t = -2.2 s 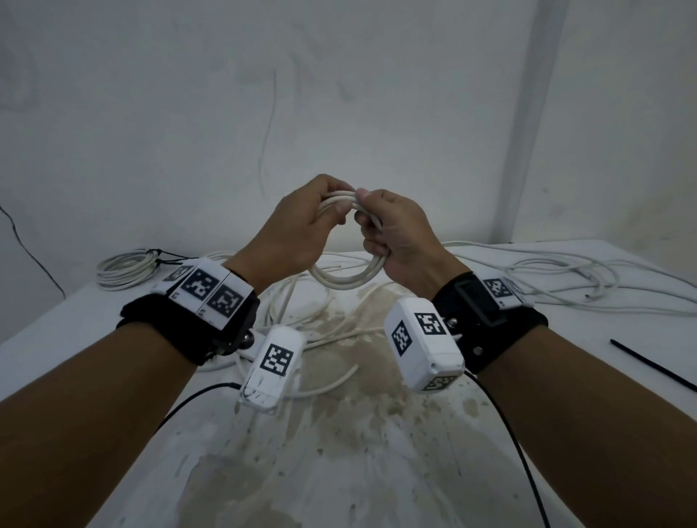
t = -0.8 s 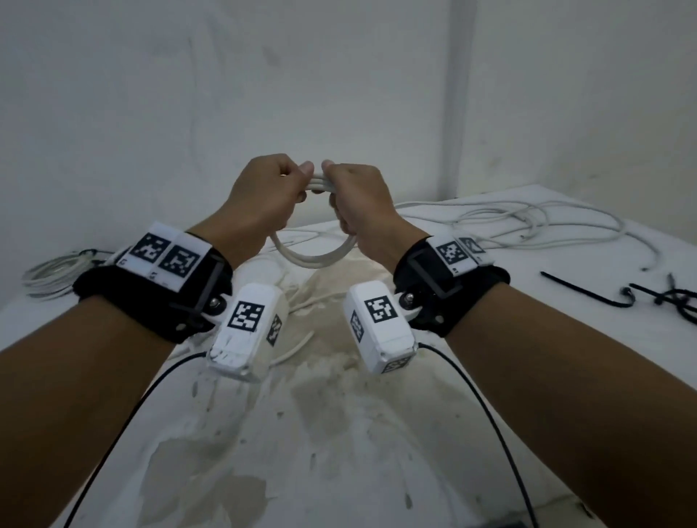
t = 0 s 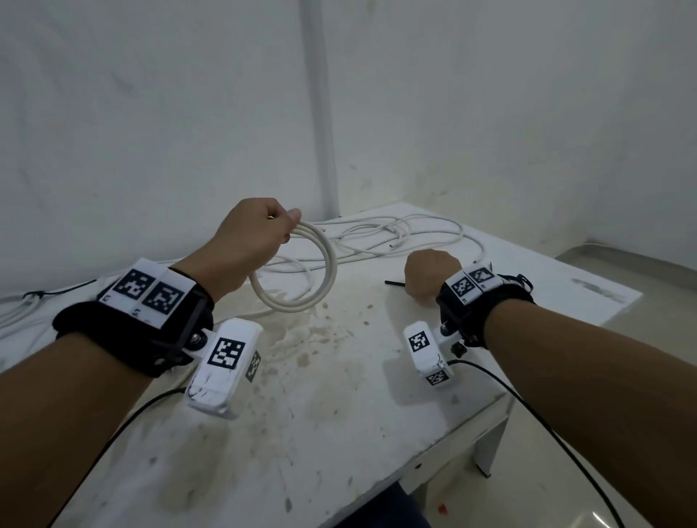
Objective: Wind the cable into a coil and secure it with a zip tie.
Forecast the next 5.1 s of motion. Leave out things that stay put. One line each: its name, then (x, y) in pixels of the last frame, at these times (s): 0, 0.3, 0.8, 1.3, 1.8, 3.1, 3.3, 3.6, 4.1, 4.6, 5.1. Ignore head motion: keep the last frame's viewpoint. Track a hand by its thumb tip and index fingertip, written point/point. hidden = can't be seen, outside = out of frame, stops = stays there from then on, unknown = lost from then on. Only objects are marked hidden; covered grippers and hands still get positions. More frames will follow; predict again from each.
small white cable coil: (293, 267) (277, 270) (249, 278) (186, 274) (149, 263) (135, 262) (133, 262) (136, 262) (150, 270) (161, 261) (177, 260)
black zip tie: (396, 284) (380, 290) (366, 294) (178, 238) (141, 228) (131, 226) (134, 228) (140, 220) (162, 218) (140, 193) (165, 194)
left hand: (296, 207)/(291, 231) (280, 209)/(274, 233) (251, 220)/(244, 243) (175, 219)/(174, 241) (134, 211)/(144, 227) (119, 204)/(137, 217) (123, 205)/(137, 218) (139, 204)/(149, 214) (157, 214)/(172, 225) (139, 210)/(149, 224) (151, 204)/(165, 222)
right hand: (418, 279)/(421, 287) (403, 271)/(409, 278) (385, 269)/(388, 272) (186, 229)/(191, 224) (163, 217)/(155, 201) (147, 198)/(127, 197) (145, 200)/(127, 202) (141, 207)/(144, 191) (168, 191)/(172, 201) (137, 185)/(152, 197) (159, 183)/(171, 196)

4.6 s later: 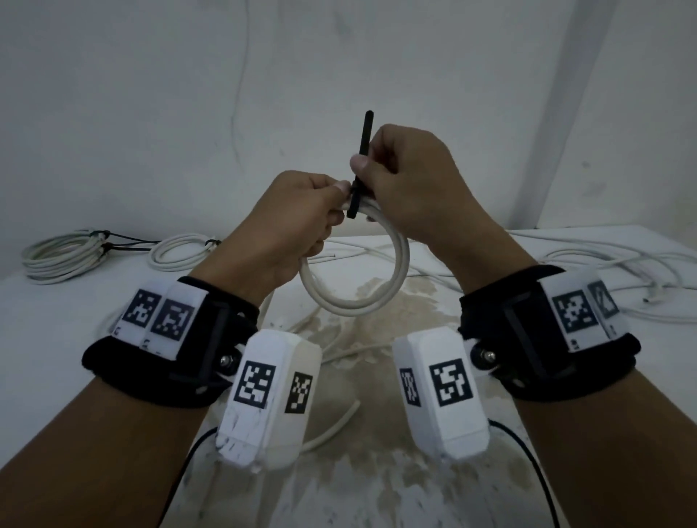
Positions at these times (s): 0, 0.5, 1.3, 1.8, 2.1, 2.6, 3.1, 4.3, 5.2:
small white cable coil: (354, 259) (365, 259) (371, 279) (368, 284) (354, 252) (362, 190) (327, 188) (150, 242) (143, 252)
black zip tie: (362, 165) (383, 170) (382, 190) (380, 197) (361, 168) (422, 141) (389, 143) hidden (204, 247)
long white cable: (338, 330) (338, 330) (338, 330) (338, 330) (338, 330) (338, 330) (338, 330) (338, 330) (324, 342)
left hand: (345, 185)/(355, 208) (363, 181)/(371, 208) (367, 205)/(375, 227) (364, 211)/(362, 241) (350, 163)/(356, 187) (321, 154)/(351, 176) (289, 155)/(323, 172) (129, 269)/(122, 277) (310, 310)/(313, 287)
right hand: (354, 153)/(368, 171) (375, 153)/(382, 173) (373, 189)/(382, 204) (374, 199)/(380, 214) (357, 153)/(354, 183) (422, 126)/(407, 157) (382, 134)/(366, 162) (196, 239)/(207, 245) (375, 294)/(385, 303)

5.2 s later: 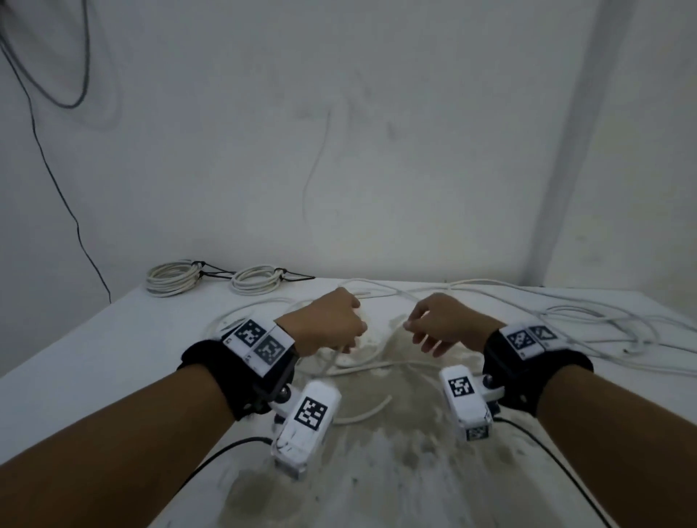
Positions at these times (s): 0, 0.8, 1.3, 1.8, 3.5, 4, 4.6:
long white cable: (376, 343) (356, 319) (375, 259) (383, 311) (421, 293) (387, 302) (414, 287)
left hand: (364, 325)/(365, 311) (278, 323)/(268, 340) (305, 199)/(324, 205) (332, 210)/(332, 226) (405, 252)/(420, 255) (398, 275)/(384, 286) (380, 277)/(371, 287)
right hand: (406, 322)/(413, 330) (449, 262)/(444, 263) (472, 293)/(458, 304) (458, 258)/(446, 269) (394, 219)/(381, 233) (415, 234)/(415, 238) (505, 281)/(488, 302)

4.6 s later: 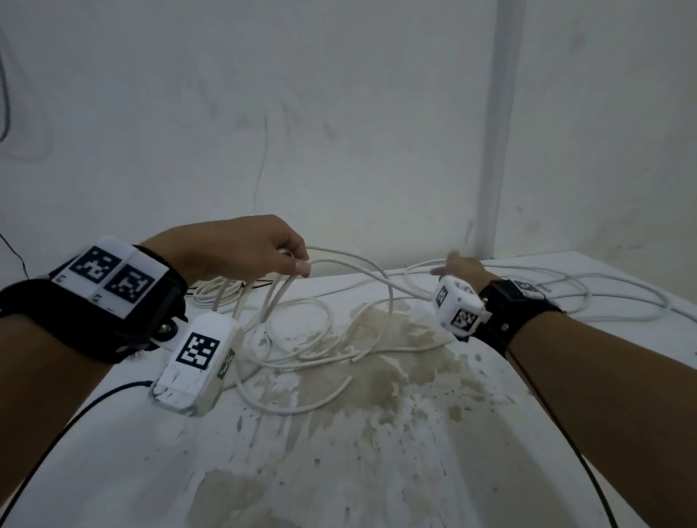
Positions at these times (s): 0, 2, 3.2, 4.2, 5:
long white cable: (343, 272) (330, 256) (327, 273) (325, 247) (314, 246)
left hand: (314, 267)/(307, 279) (273, 220)/(293, 228) (312, 179)/(322, 202) (327, 172)/(328, 194) (308, 191)/(314, 200)
right hand: (443, 257)/(433, 278) (469, 224)/(467, 231) (343, 175)/(338, 207) (347, 190)/(346, 206) (357, 197)/(352, 208)

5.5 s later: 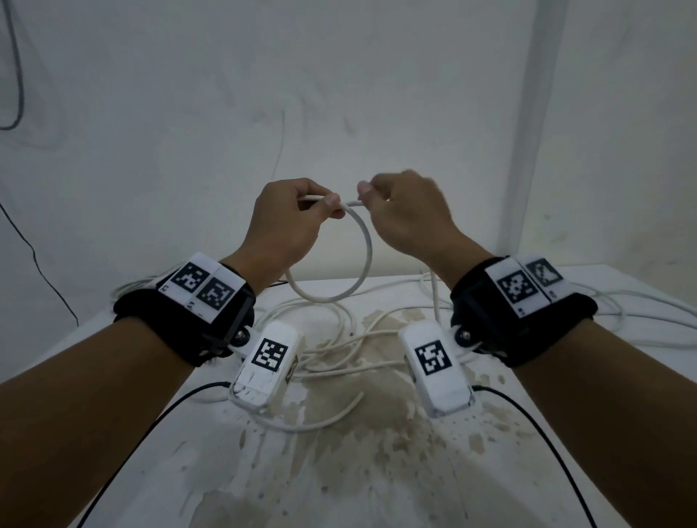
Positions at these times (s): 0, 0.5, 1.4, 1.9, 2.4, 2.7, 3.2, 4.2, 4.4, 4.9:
long white cable: (332, 253) (333, 260) (340, 257) (368, 209) (441, 238) (394, 230) (371, 239) (346, 239) (342, 238) (318, 245)
left hand: (334, 192)/(339, 201) (336, 200)/(339, 211) (323, 195)/(325, 198) (373, 253)/(413, 283) (374, 243)/(385, 237) (363, 207)/(369, 215) (325, 244)/(330, 233) (310, 221)/(323, 227) (315, 213)/(319, 231) (315, 212)/(313, 235)
right hand: (364, 178)/(367, 210) (339, 203)/(344, 241) (346, 203)/(347, 224) (402, 157)/(388, 172) (497, 199)/(505, 195) (450, 198)/(445, 209) (423, 227)/(418, 228) (390, 227)/(380, 234) (382, 227)/(373, 236) (351, 235)/(349, 250)

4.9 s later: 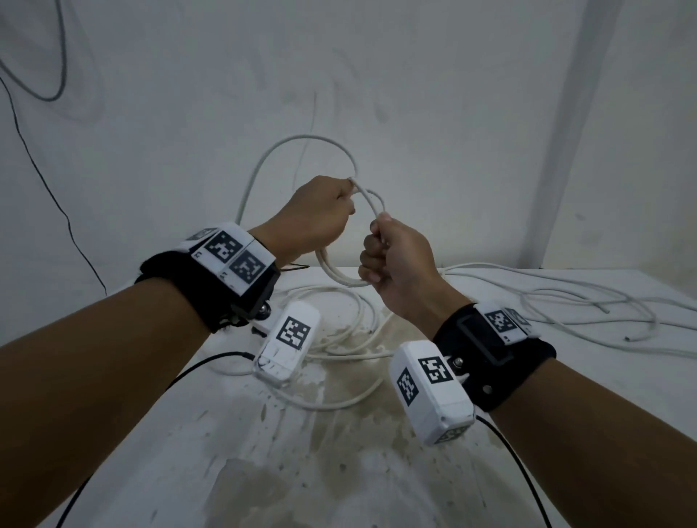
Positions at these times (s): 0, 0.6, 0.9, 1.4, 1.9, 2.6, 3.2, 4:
long white cable: (348, 229) (338, 252) (350, 235) (339, 209) (351, 208) (355, 202) (351, 213) (429, 167)
left hand: (348, 195)/(344, 218) (361, 192)/(353, 224) (368, 165)/(351, 198) (342, 127)/(319, 174) (344, 113)/(346, 154) (316, 138)/(342, 167) (361, 131)/(361, 159) (392, 214)/(416, 207)
right hand: (382, 220)/(380, 234) (362, 165)/(364, 176) (403, 166)/(417, 149) (396, 156)/(379, 193) (380, 156)/(345, 175) (384, 145)/(378, 181) (379, 169)/(361, 184) (487, 142)/(464, 157)

